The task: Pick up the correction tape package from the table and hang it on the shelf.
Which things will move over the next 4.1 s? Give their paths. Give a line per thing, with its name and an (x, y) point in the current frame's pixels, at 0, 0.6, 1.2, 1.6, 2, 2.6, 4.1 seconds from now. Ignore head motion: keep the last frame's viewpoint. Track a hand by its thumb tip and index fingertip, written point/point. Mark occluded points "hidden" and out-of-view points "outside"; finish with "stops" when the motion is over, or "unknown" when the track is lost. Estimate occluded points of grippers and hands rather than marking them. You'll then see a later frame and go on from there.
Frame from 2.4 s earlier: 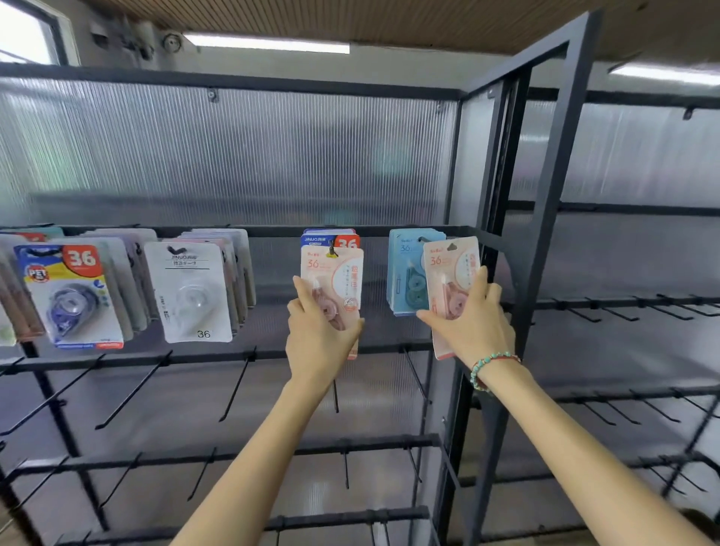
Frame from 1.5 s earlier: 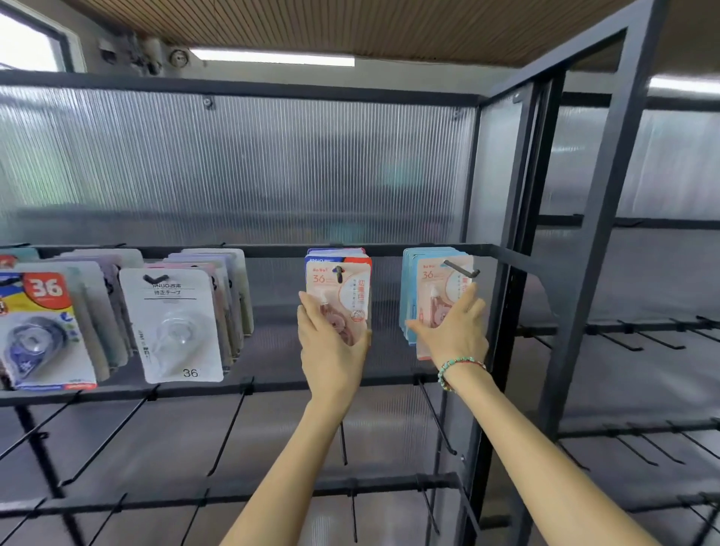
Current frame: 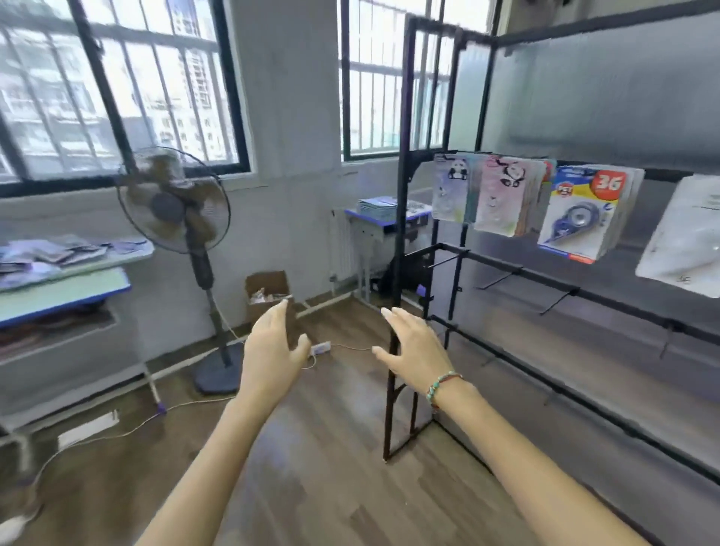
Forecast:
left hand: (301, 337)/(282, 303) (67, 348)/(36, 325) (21, 297)/outside outside outside (13, 242)/outside (54, 245)/(17, 245)
right hand: (372, 342)/(383, 302) (162, 314)/(167, 286) (104, 264)/(105, 246) (69, 253)/(71, 238) (64, 244)/(71, 233) (68, 232)/(79, 227) (60, 242)/(81, 231)

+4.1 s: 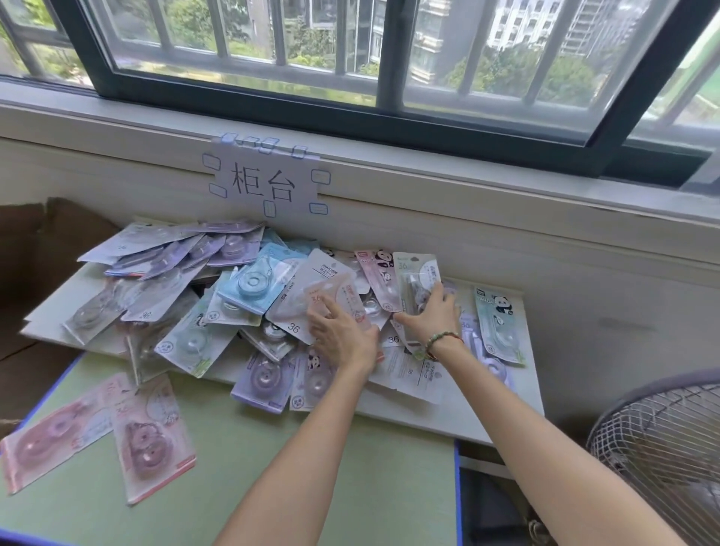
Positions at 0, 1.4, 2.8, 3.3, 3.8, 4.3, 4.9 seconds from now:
pink correction tape package: (338, 306) outside hidden hidden hidden hidden hidden
left hand: (375, 322)/(318, 294) outside unknown

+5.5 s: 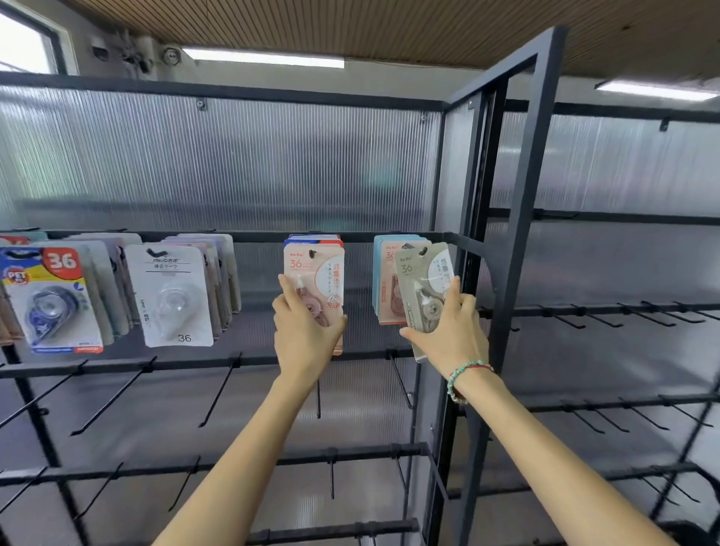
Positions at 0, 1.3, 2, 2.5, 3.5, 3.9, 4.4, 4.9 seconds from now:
olive green correction tape package: (426, 296) (404, 280) (373, 304) hidden hidden hidden hidden hidden
left hand: (344, 313)/(284, 278) (330, 324)/(274, 284) outside unknown
right hand: (399, 325)/(456, 271) (379, 326)/(427, 279) (113, 476)/(145, 397) outside unknown

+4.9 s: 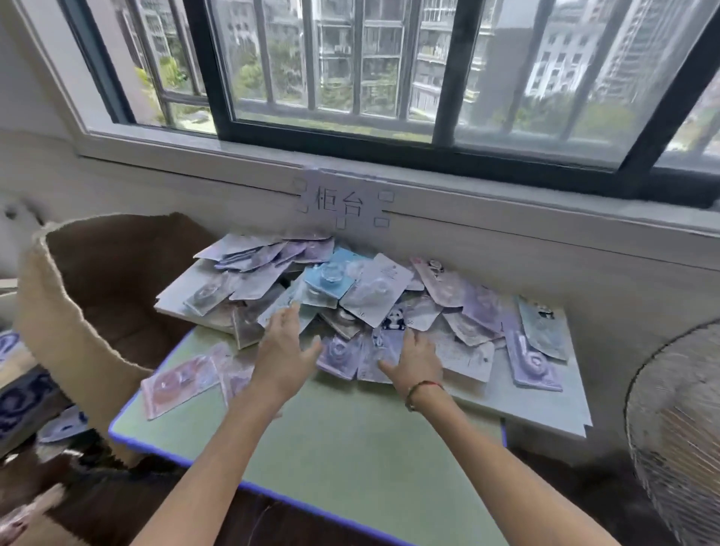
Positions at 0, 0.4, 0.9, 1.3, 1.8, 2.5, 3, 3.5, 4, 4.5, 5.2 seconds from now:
white correction tape package: (377, 289) (377, 289) (385, 292) (386, 293) (386, 294) (373, 295) (465, 466) hidden hidden hidden hidden
purple panda correction tape package: (381, 348) (383, 341) (443, 337) (444, 339) (444, 339) (465, 329) outside hidden hidden hidden hidden
left hand: (317, 336)/(298, 298) (335, 307)/(324, 278) (400, 305)/(380, 269) (407, 304)/(378, 272) (411, 311)/(376, 262) (396, 332)/(338, 270) outside/(425, 384) unknown
right hand: (378, 355)/(408, 326) (365, 345)/(402, 311) (428, 346)/(461, 315) (420, 341)/(458, 325) (422, 345)/(471, 321) (433, 339)/(511, 310) outside unknown

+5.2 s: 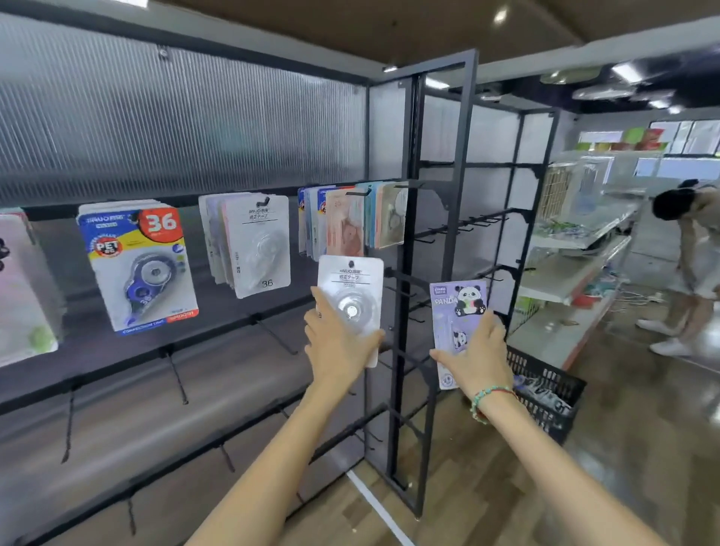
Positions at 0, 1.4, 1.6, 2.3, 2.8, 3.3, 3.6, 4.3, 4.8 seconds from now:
white correction tape package: (350, 306) (364, 226) (363, 226) (360, 223) (364, 221) (364, 221) hidden hidden hidden
purple panda correction tape package: (460, 330) (416, 217) (409, 220) (395, 217) (393, 214) (393, 214) hidden hidden hidden
left hand: (385, 330)/(313, 287) (382, 242)/(328, 217) (380, 242)/(328, 218) (377, 239)/(327, 218) (378, 261)/(342, 240) (269, 391)/(204, 372) unknown
right hand: (431, 348)/(491, 307) (410, 230)/(436, 195) (405, 233)/(427, 199) (391, 231)/(415, 200) (402, 245)/(402, 218) (324, 349)/(301, 314) outside unknown

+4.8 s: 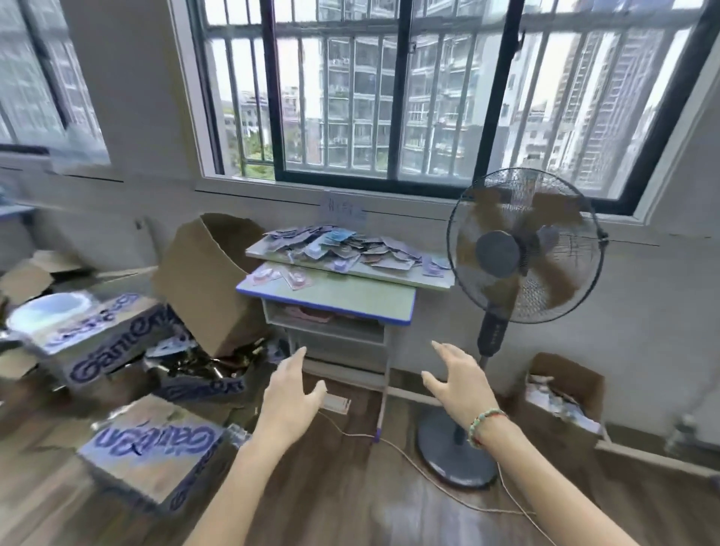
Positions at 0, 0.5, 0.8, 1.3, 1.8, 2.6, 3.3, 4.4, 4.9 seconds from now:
pink panda correction tape package: hidden (391, 242) (391, 242) (391, 242) (391, 242) (389, 235) (373, 240) (377, 239) (366, 234)
left hand: (321, 380)/(302, 345) (308, 295)/(297, 275) (325, 281)/(315, 266) (364, 248)/(354, 237) (387, 236)/(379, 230) (394, 242)/(398, 236) (387, 242)/(380, 242) (387, 241)/(366, 228) (377, 237)/(352, 224)
right hand: (423, 370)/(432, 338) (382, 293)/(394, 277) (384, 284)/(393, 272) (402, 250)/(408, 243) (409, 251)/(417, 249) (410, 245)/(416, 247) (396, 248)/(415, 246) (397, 245)/(420, 240) (391, 242)/(420, 233)

